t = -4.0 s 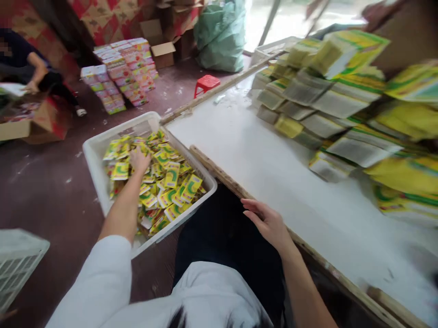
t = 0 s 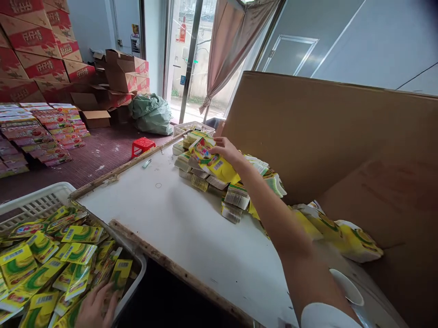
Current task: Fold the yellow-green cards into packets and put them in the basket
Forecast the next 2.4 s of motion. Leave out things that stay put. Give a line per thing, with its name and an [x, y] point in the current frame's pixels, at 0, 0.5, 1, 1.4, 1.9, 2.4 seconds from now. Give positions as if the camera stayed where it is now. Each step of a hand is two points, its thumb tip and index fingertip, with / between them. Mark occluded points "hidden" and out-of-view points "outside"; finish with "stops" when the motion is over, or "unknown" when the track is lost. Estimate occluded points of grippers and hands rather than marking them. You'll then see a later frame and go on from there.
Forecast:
stack of yellow-green cards: [214, 159] [182, 287] outside outside outside outside
right hand: [209, 151]/[212, 141] [191, 306]/[182, 247] outside/[196, 295] outside outside outside

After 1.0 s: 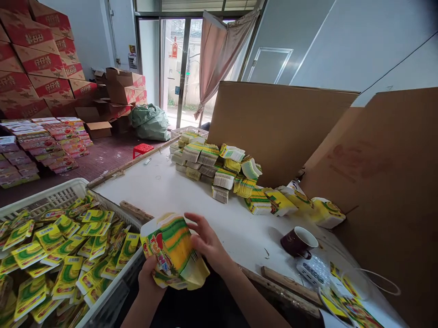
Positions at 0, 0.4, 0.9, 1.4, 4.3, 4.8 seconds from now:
stack of yellow-green cards: [173, 251] [174, 279] [173, 293] [175, 296] [183, 307] [169, 290]
left hand: [154, 254]/[162, 242] [147, 270]/[158, 263] [149, 282]/[166, 273] [149, 283]/[164, 272] unknown
right hand: [188, 240]/[184, 218] [189, 260]/[187, 249] [185, 271]/[184, 262] [199, 246]/[205, 262] [217, 255]/[218, 272] [205, 247]/[201, 244]

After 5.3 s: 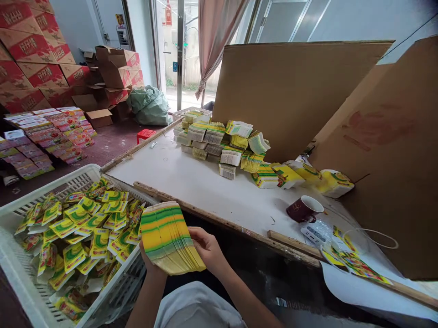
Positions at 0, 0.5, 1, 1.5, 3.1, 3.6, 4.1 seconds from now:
stack of yellow-green cards: [169, 239] [174, 231] [179, 234] [156, 227] [188, 229] [220, 177] [221, 188]
left hand: [148, 233]/[157, 223] [150, 226]/[168, 216] [157, 227]/[171, 218] [148, 228]/[145, 219] [183, 233]/[181, 212] [222, 193]/[215, 163] [222, 203]/[223, 179]
right hand: [188, 238]/[181, 233] [190, 250]/[190, 247] [196, 254]/[197, 257] [191, 304]/[197, 309] [275, 263]/[279, 260] [253, 269]/[250, 265] [255, 234]/[248, 227]

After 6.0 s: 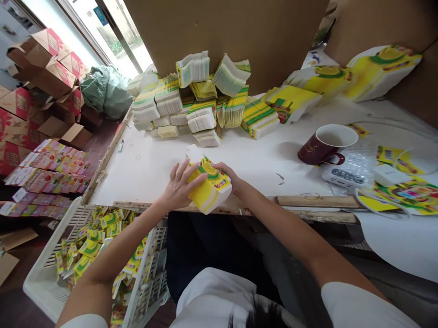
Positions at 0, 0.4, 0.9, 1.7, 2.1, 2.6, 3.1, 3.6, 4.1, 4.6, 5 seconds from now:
stack of yellow-green cards: [209, 186] [204, 170] [195, 166] [188, 172] [187, 171] [187, 171] [182, 169] [186, 178] stops
left hand: [196, 196]/[204, 176] [194, 173]/[196, 174] [194, 182]/[180, 154] [185, 186]/[177, 157] [185, 185]/[176, 157] [189, 183]/[172, 159] [186, 180]/[169, 159] [186, 182]/[175, 162] [188, 179]/[175, 161] stops
right hand: [210, 166]/[201, 169] [210, 161]/[202, 160] [216, 156]/[217, 144] [208, 171]/[201, 173] [206, 170]/[203, 171] [200, 166]/[201, 164] [191, 175]/[192, 173] [202, 177]/[199, 177] [209, 204]/[208, 200] [207, 176]/[205, 178] [201, 175]/[200, 169]

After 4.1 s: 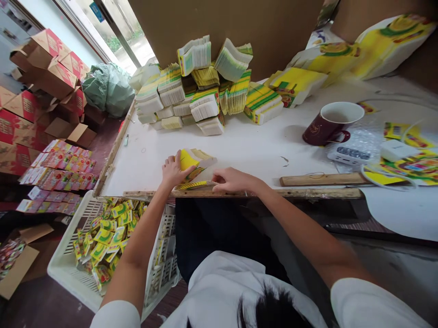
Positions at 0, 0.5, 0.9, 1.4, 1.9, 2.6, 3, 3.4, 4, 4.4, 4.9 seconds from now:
right hand: [215, 188]/[214, 184] [212, 162]/[210, 164] [206, 162]/[205, 157] [193, 169]/[193, 172] [211, 168]/[207, 168] [210, 160]/[208, 162] [204, 159]/[205, 157] [192, 165]/[195, 168] [208, 170]/[203, 170] [207, 159]/[207, 162] [199, 160]/[200, 162]

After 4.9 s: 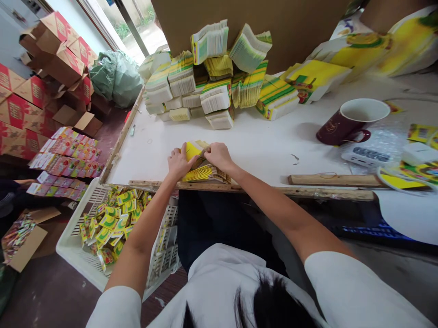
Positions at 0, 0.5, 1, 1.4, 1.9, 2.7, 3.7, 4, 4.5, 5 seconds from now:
right hand: [205, 153]/[206, 155] [213, 154]/[207, 154] [214, 151]/[207, 147] [212, 153]/[209, 153] [197, 157]/[197, 161] [214, 151]/[208, 146] [195, 158]/[197, 160] [210, 153]/[206, 153] [214, 150]/[209, 147] [208, 150]/[209, 148]

